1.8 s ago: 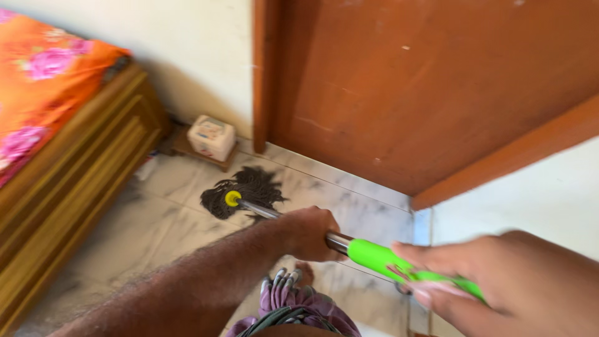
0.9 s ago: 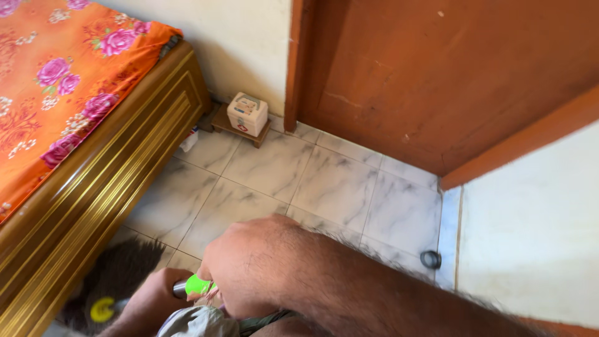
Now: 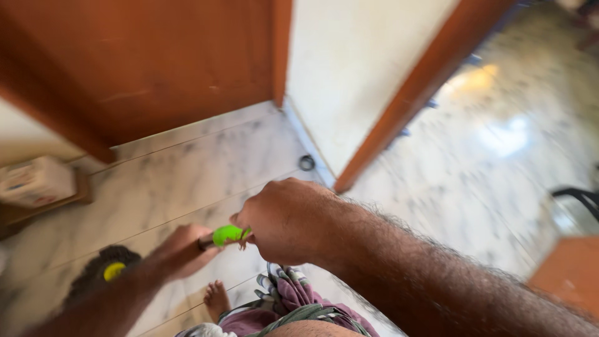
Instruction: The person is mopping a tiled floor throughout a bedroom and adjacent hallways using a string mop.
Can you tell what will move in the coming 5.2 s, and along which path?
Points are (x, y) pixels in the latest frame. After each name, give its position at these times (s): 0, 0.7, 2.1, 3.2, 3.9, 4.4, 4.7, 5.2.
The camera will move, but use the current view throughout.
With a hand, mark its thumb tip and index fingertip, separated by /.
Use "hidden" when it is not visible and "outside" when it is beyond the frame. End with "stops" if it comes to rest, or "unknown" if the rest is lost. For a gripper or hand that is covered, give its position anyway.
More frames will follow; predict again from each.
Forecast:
string mop with green grip: (131, 267) (288, 161) outside (354, 289) outside outside outside outside
left hand: (225, 247)/(216, 252) (307, 205)/(304, 196) (222, 336)/outside outside outside outside outside outside
right hand: (269, 240)/(252, 244) (362, 253)/(352, 232) outside outside outside outside outside outside

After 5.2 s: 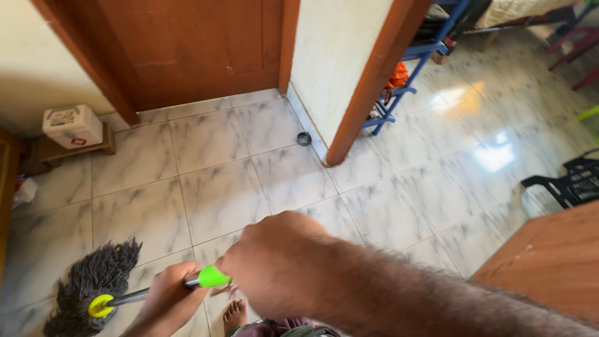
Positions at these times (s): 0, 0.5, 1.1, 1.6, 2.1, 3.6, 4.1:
string mop with green grip: (136, 296) (301, 242) (502, 293) (544, 331) (439, 281) outside outside
left hand: (209, 276)/(192, 288) (351, 275)/(339, 275) outside outside outside/(471, 334) outside outside
right hand: (258, 290)/(250, 282) (448, 320)/(420, 289) outside outside outside outside outside

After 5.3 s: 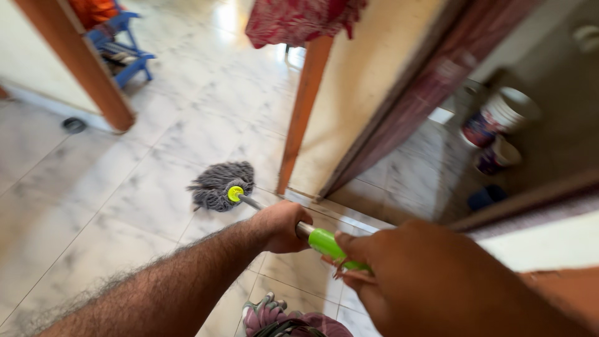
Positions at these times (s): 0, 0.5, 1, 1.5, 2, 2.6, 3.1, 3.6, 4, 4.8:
string mop with green grip: (253, 203) (139, 265) outside outside outside outside outside outside outside outside
left hand: (310, 248)/(302, 239) (230, 247)/(221, 250) outside outside outside outside outside outside outside outside
right hand: (344, 284)/(351, 278) (246, 271)/(244, 256) outside outside outside outside outside outside outside outside

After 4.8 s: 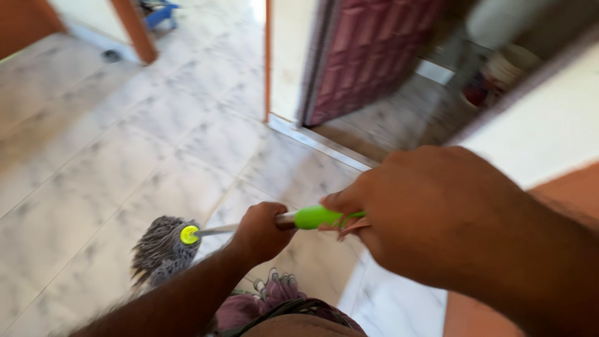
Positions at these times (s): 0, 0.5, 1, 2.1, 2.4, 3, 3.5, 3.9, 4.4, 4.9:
string mop with green grip: (220, 229) (337, 224) (303, 195) (122, 95) (100, 64) (100, 9) outside outside outside outside
left hand: (296, 223)/(285, 227) (379, 292)/(368, 275) (356, 238)/(351, 226) (187, 142)/(184, 132) (163, 106)/(164, 99) (153, 55)/(150, 51) (122, 30)/(119, 28) (80, 13)/(74, 14) (37, 30)/(34, 31) (11, 55)/outside
right hand: (356, 235)/(337, 217) outside/(454, 319) (401, 248)/(395, 251) (126, 115)/(138, 118) (116, 70)/(119, 76) outside/(126, 2) outside outside outside outside

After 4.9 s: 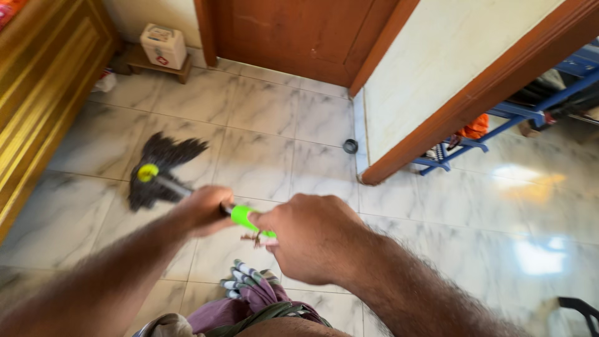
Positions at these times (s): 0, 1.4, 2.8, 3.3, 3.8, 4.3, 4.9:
string mop with green grip: (175, 187) (211, 280) (344, 176) (351, 260) (268, 317) outside outside
left hand: (240, 223)/(225, 210) (271, 252)/(259, 262) (351, 228)/(344, 218) (360, 325)/(349, 296) outside/(300, 332) outside outside
right hand: (271, 248)/(260, 232) (362, 267)/(327, 254) (429, 258)/(420, 250) outside outside outside outside

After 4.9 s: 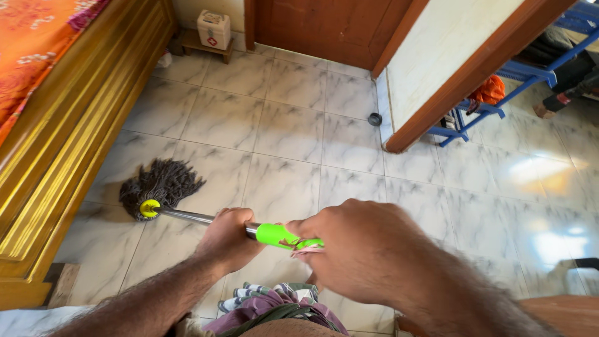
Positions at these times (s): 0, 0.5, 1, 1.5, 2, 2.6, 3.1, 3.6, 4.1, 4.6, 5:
string mop with green grip: (192, 216) (317, 156) (386, 126) (439, 135) (395, 156) (239, 210) (219, 255) (341, 210) (399, 244) (327, 250) (245, 278)
left hand: (265, 233)/(247, 237) (374, 176)/(354, 178) (409, 143)/(407, 148) (452, 191)/(436, 176) (407, 218)/(392, 203) (284, 243)/(269, 239) (300, 250)/(267, 259) (387, 243)/(364, 232) (400, 310)/(387, 283) (343, 323)/(335, 297) (288, 320)/(268, 309)
right hand: (308, 256)/(290, 243) (441, 160)/(428, 152) (486, 145)/(475, 140) (541, 176)/(532, 189) (467, 219)/(475, 238) (305, 304)/(319, 297) (331, 321)/(324, 293) (454, 284)/(446, 264) outside outside outside

